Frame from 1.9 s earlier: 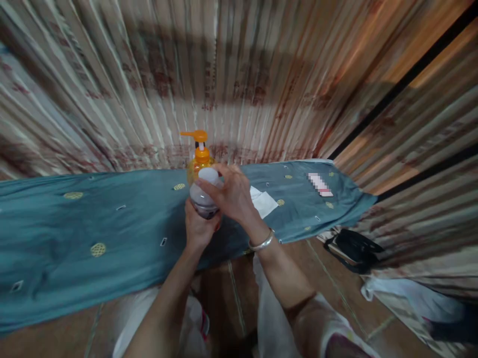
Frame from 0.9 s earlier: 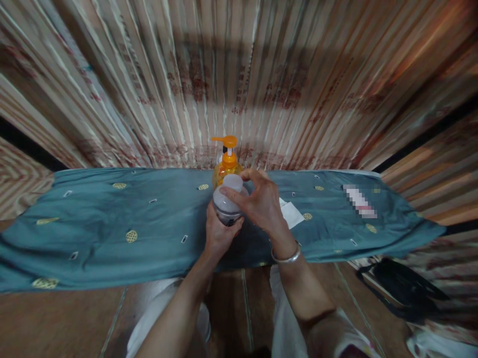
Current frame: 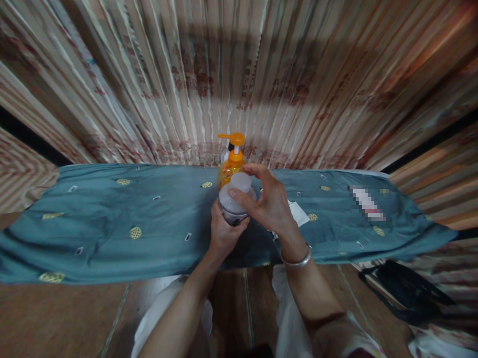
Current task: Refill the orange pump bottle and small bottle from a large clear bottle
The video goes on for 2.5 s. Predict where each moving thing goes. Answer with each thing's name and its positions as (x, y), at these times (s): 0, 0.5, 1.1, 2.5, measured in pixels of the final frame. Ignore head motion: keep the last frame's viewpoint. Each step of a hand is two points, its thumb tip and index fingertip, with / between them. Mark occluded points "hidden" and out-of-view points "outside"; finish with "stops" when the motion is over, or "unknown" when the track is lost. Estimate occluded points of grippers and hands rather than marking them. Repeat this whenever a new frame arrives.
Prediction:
translucent white bottle cap: (240, 182) (240, 182) (241, 182) (260, 175)
right hand: (227, 191)/(241, 172) (229, 187)/(242, 174) (232, 187)/(242, 176) (253, 176)/(252, 173)

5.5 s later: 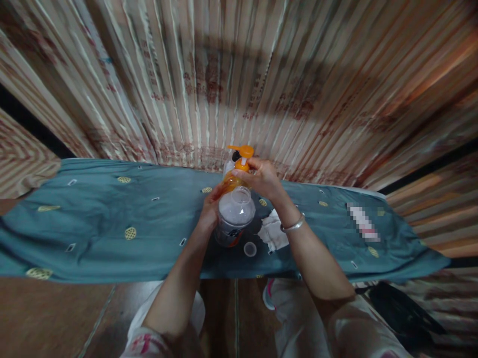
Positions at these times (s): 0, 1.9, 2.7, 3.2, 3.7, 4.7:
orange pump head with tube: (243, 159) (243, 159) (245, 158) (245, 158) (256, 140) (296, 77)
right hand: (232, 170)/(236, 173) (230, 172)/(231, 165) (233, 170)/(236, 166) (233, 171)/(238, 165) unknown

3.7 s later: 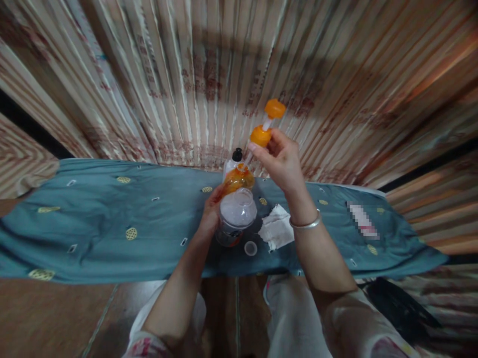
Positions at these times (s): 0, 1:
orange pump head with tube: (257, 141) (300, 75)

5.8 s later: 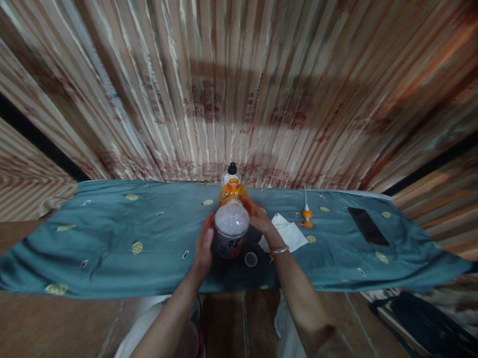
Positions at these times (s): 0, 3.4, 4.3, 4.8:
large clear bottle: hidden (230, 213) (240, 210) (242, 210)
orange bottle: (234, 193) hidden (279, 217) (281, 218)

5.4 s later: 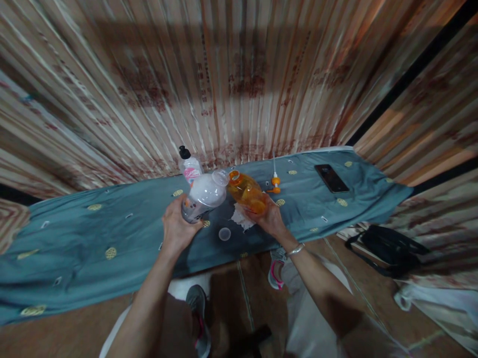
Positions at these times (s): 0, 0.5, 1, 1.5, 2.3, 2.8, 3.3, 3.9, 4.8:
large clear bottle: (205, 196) (204, 196) (208, 189) (208, 183) stops
left hand: (198, 219)/(186, 195) (195, 219)/(185, 195) (197, 213)/(189, 187) (196, 209)/(188, 181) (191, 208)/(186, 177) stops

